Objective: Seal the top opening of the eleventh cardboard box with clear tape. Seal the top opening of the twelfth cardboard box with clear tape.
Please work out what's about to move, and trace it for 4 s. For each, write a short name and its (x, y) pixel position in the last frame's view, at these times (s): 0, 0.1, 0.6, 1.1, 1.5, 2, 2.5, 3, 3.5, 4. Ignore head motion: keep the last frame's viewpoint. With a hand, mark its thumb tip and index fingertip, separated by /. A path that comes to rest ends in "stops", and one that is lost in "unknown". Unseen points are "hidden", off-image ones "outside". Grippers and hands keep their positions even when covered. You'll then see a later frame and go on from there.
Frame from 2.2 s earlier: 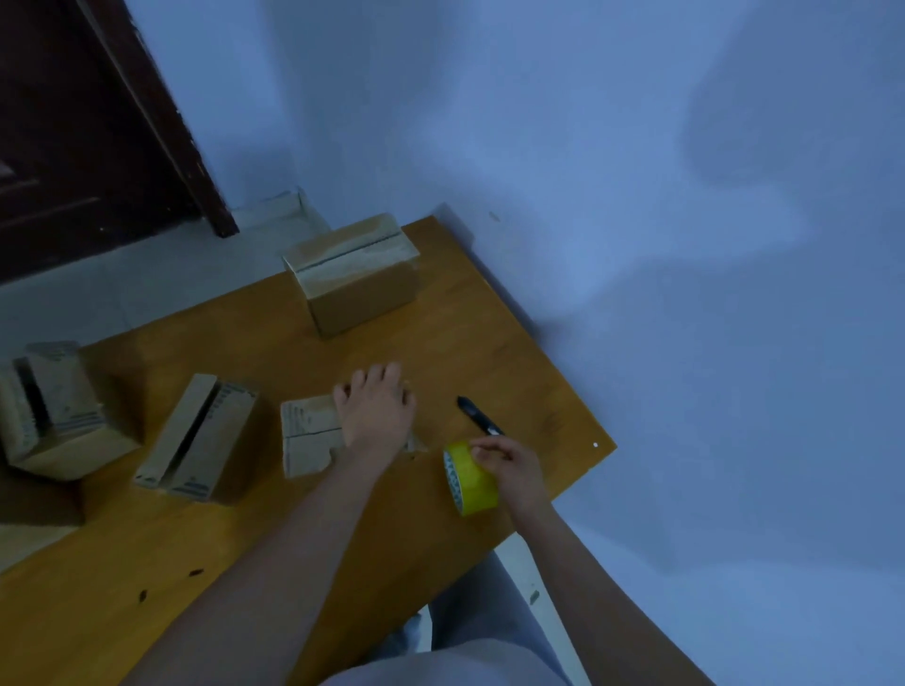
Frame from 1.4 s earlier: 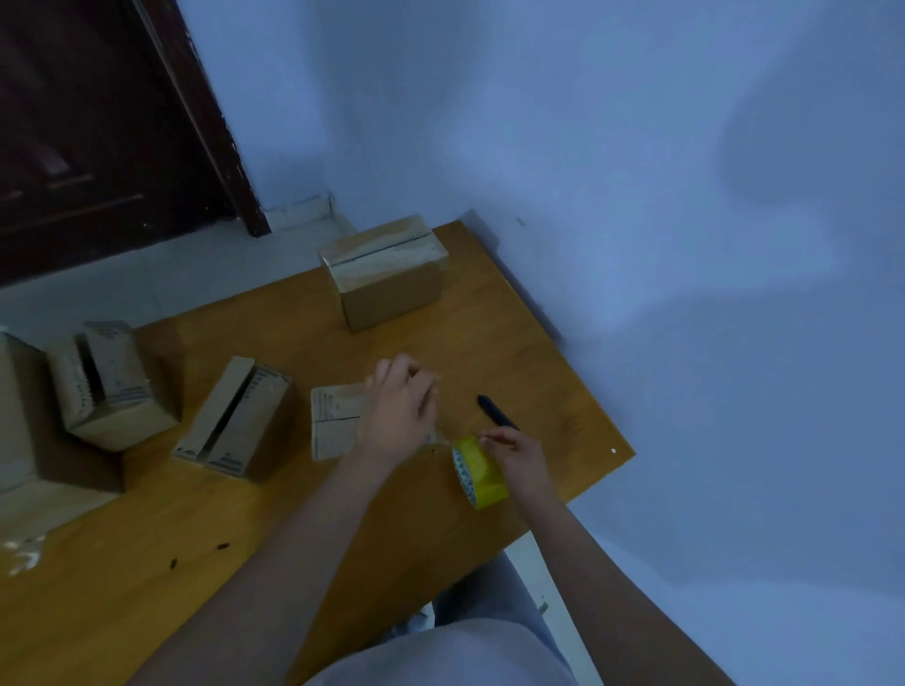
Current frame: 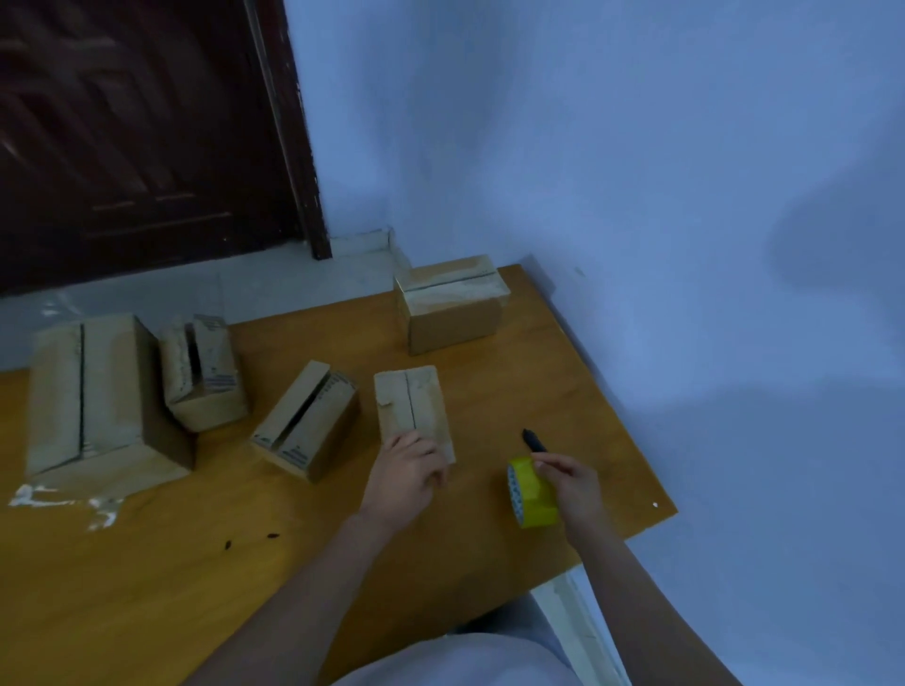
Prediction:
small cardboard box with closed flaps: (413, 416) (415, 416) (423, 421) (431, 462) stops
yellow roll of clear tape: (533, 492) (529, 490) (528, 483) (514, 432) (478, 377) (493, 376) (517, 421) (517, 439) (515, 444) (514, 448)
left hand: (424, 490)/(439, 487) (419, 475)/(430, 475) (456, 434)/(426, 394) (502, 404)/(480, 404) (435, 350)/(441, 369) (448, 351)/(456, 374) (420, 357)/(428, 382) (425, 377)/(429, 397) (423, 379)/(423, 401) (427, 383)/(433, 400)
right hand: (534, 463)/(530, 458) (531, 460)/(526, 456) (530, 456)/(525, 451) (497, 397)/(489, 395) (486, 348)/(478, 360) (497, 352)/(491, 365) (502, 402)/(524, 423) (498, 415)/(523, 432) (496, 417)/(515, 436) (493, 420)/(511, 441)

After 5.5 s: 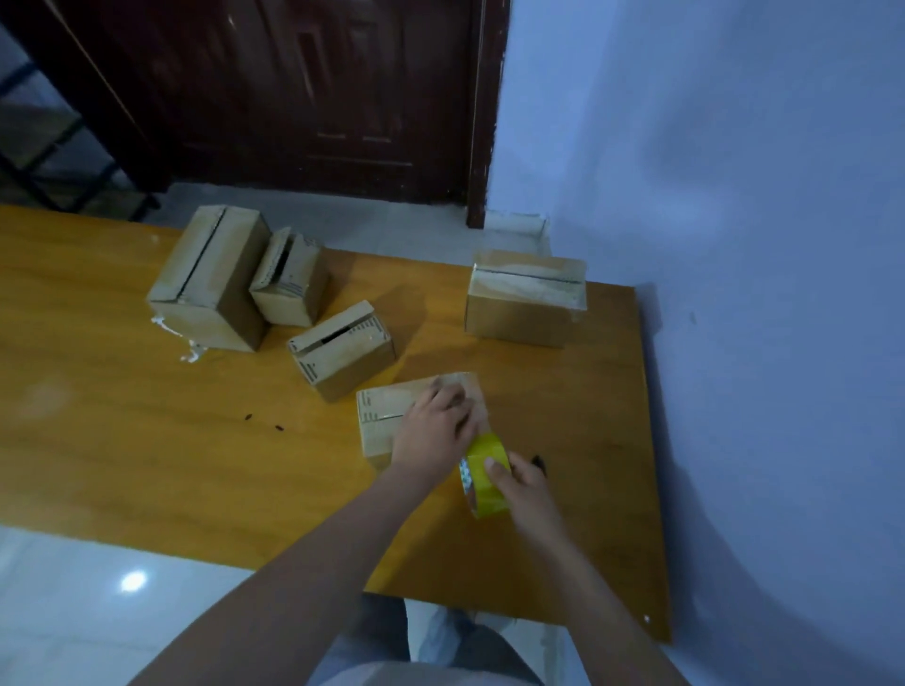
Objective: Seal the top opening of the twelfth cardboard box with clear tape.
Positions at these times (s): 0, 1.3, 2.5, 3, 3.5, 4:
yellow roll of clear tape: (485, 475) (493, 500) (492, 502) (492, 498) (493, 500) (484, 503)
black utility knife: (539, 467) (538, 470) (513, 466) (533, 459) stops
left hand: (475, 416)/(468, 407) (489, 461)/(463, 392) (483, 462)/(454, 411) (486, 459)/(457, 398) (485, 460)/(454, 410) (476, 436)/(458, 410)
right hand: (482, 459)/(472, 469) (534, 467)/(525, 448) (510, 470)/(495, 457) (534, 458)/(529, 468) (497, 453)/(494, 442) (483, 468)/(480, 464)

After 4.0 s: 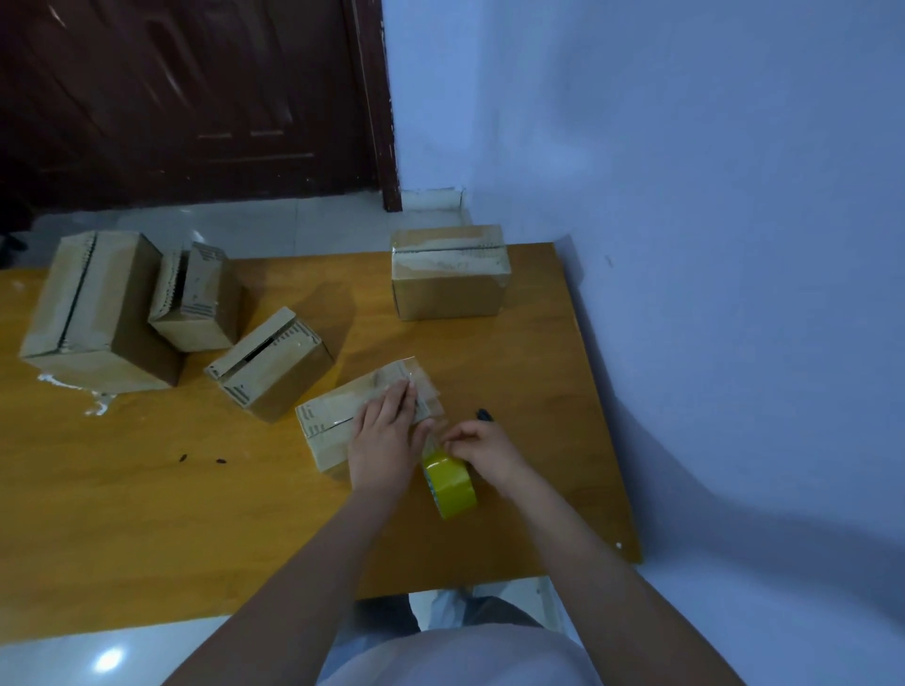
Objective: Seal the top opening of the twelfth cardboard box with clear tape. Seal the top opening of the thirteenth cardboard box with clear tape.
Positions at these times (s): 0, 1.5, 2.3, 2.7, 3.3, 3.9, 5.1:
small cardboard box with closed flaps: (363, 419) (364, 401) (353, 399) (328, 419) (319, 434) (309, 468) (326, 280)
yellow roll of clear tape: (450, 482) (479, 494) (475, 492) (472, 489) (469, 495) (449, 494) (479, 388)
left hand: (428, 419)/(406, 397) (414, 365)/(398, 358) (430, 378)/(418, 381) (414, 443)/(406, 431) (419, 410)/(424, 392) (312, 425)/(299, 415) (394, 326)/(377, 322)
right hand: (442, 448)/(437, 446) (467, 459)/(462, 457) (464, 455)/(458, 454) (459, 452)/(454, 452) (456, 456)/(452, 456) (414, 457)/(416, 468) (474, 344)/(467, 358)

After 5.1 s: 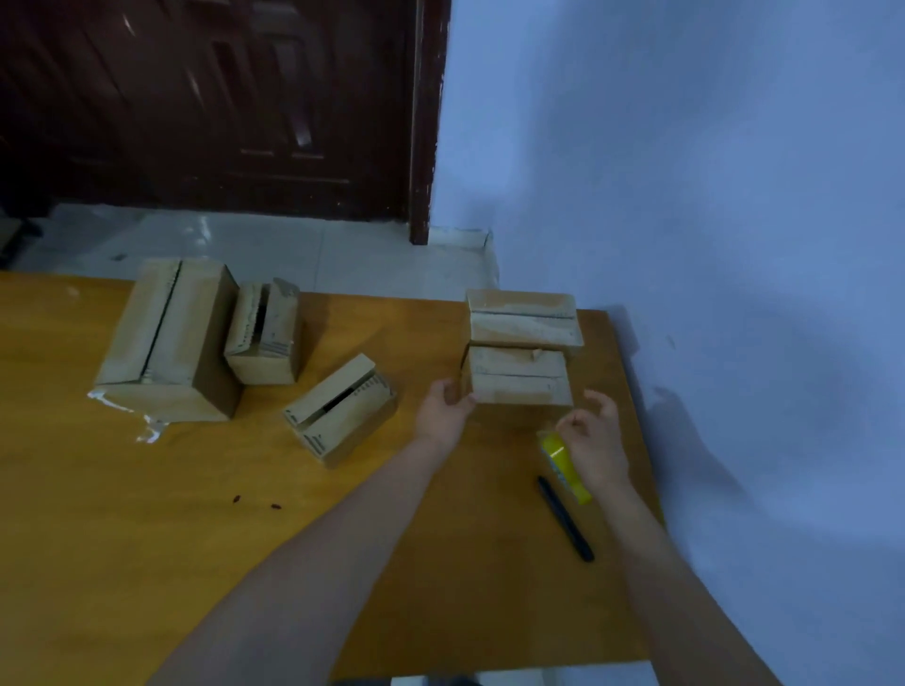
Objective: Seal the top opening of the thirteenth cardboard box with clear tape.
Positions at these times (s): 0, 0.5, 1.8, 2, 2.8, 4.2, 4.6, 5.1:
small printed cardboard box: (341, 409) (341, 405) (392, 467) stops
yellow roll of clear tape: (564, 465) (409, 469) (407, 390) (402, 408) (484, 490) (472, 476) (466, 488) (456, 521)
left hand: (477, 390)/(452, 380) (340, 441)/(322, 389) (383, 381)/(404, 395) (374, 397)/(376, 404) (334, 440)/(343, 450) (328, 446)/(319, 460) (338, 448)/(336, 460) (351, 430)/(352, 442)
right hand: (558, 419)/(554, 434) (390, 428)/(392, 439) (436, 381)/(429, 379) (426, 391)/(429, 395) (454, 468)/(475, 484) (441, 456)/(458, 451) (438, 466)/(455, 469) (436, 486)/(448, 499)

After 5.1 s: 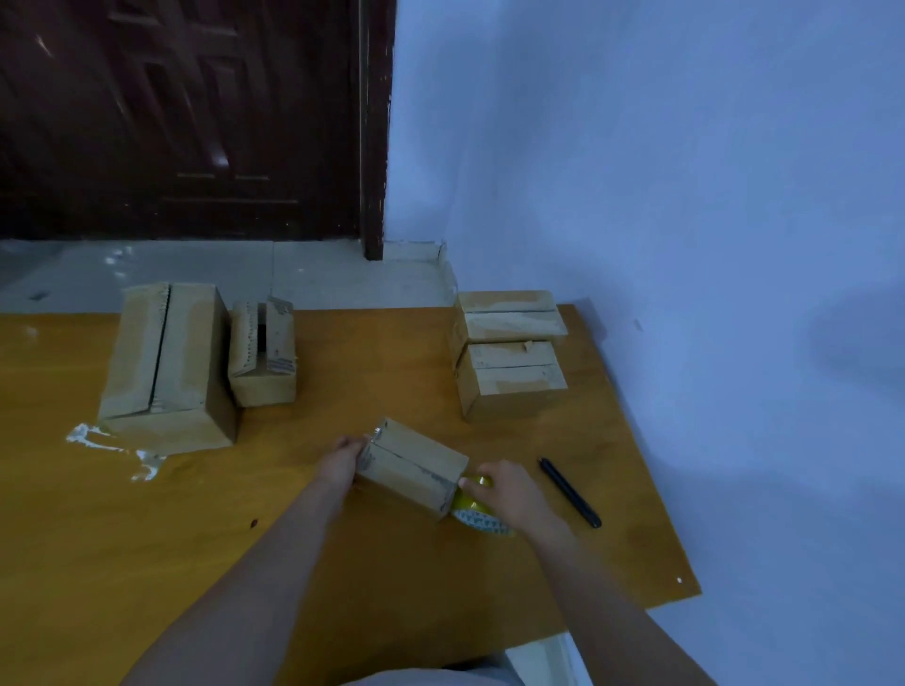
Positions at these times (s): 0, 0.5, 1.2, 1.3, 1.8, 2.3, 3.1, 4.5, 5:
small printed cardboard box: (412, 467) (415, 458) (421, 454) (421, 452) (426, 457) (428, 456) (427, 455) (432, 460) (438, 472)
yellow roll of clear tape: (482, 506) (468, 521) (483, 542) (482, 544) (487, 543) (489, 544) (488, 542) (526, 510) (523, 496)
black utility knife: (570, 492) (570, 492) (570, 492) (570, 492) (565, 485) (507, 493) (516, 486) hidden (534, 485)
left hand: (365, 437)/(367, 449) (393, 460)/(384, 444) (441, 475)/(421, 441) (461, 485)/(425, 435) (479, 520)/(429, 438) (482, 521)/(431, 435) (481, 520)/(430, 436) (473, 497)/(439, 437) (510, 443)/(496, 457)
right hand: (459, 476)/(470, 488) (462, 506)/(463, 505) (461, 523)/(485, 544) (460, 524)/(485, 545) (560, 490)/(574, 479) (532, 484)/(521, 495) (533, 486)/(521, 479) (512, 477)/(511, 477) (514, 451)/(504, 445)

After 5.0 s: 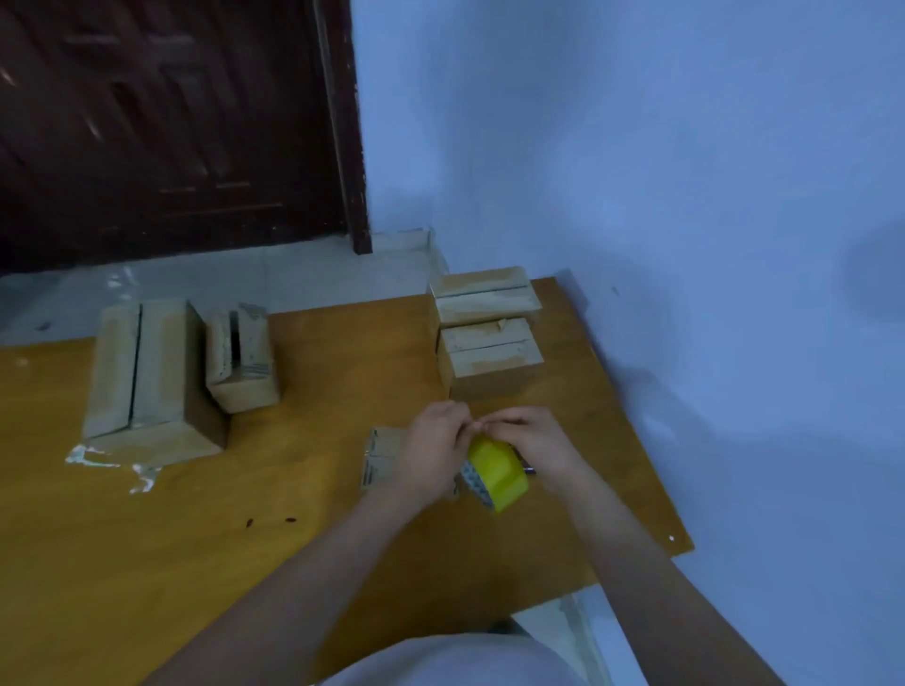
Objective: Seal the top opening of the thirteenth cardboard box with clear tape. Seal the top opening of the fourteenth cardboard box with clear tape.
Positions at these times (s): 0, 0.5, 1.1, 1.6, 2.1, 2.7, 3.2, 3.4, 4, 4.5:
small printed cardboard box: (400, 461) (400, 461) (400, 461) (400, 461) (400, 461) (400, 461) (400, 461) (400, 461) (400, 461) (419, 462)
yellow roll of clear tape: (493, 472) (474, 463) (452, 521) (449, 521) (454, 527) stops
left hand: (477, 422)/(465, 437) (471, 411)/(454, 429) (466, 413)/(452, 429) (464, 412)/(451, 427) (464, 412)/(449, 428) (468, 418)/(449, 431) (468, 414)/(451, 425) (468, 413)/(451, 425) (469, 421)/(459, 433) (460, 414)/(457, 406)
right hand: (482, 430)/(472, 425) (477, 460)/(469, 464) (455, 488)/(441, 508) (452, 484)/(436, 512) (457, 486)/(449, 517) (456, 496)/(442, 523) (455, 494)/(444, 522) stops

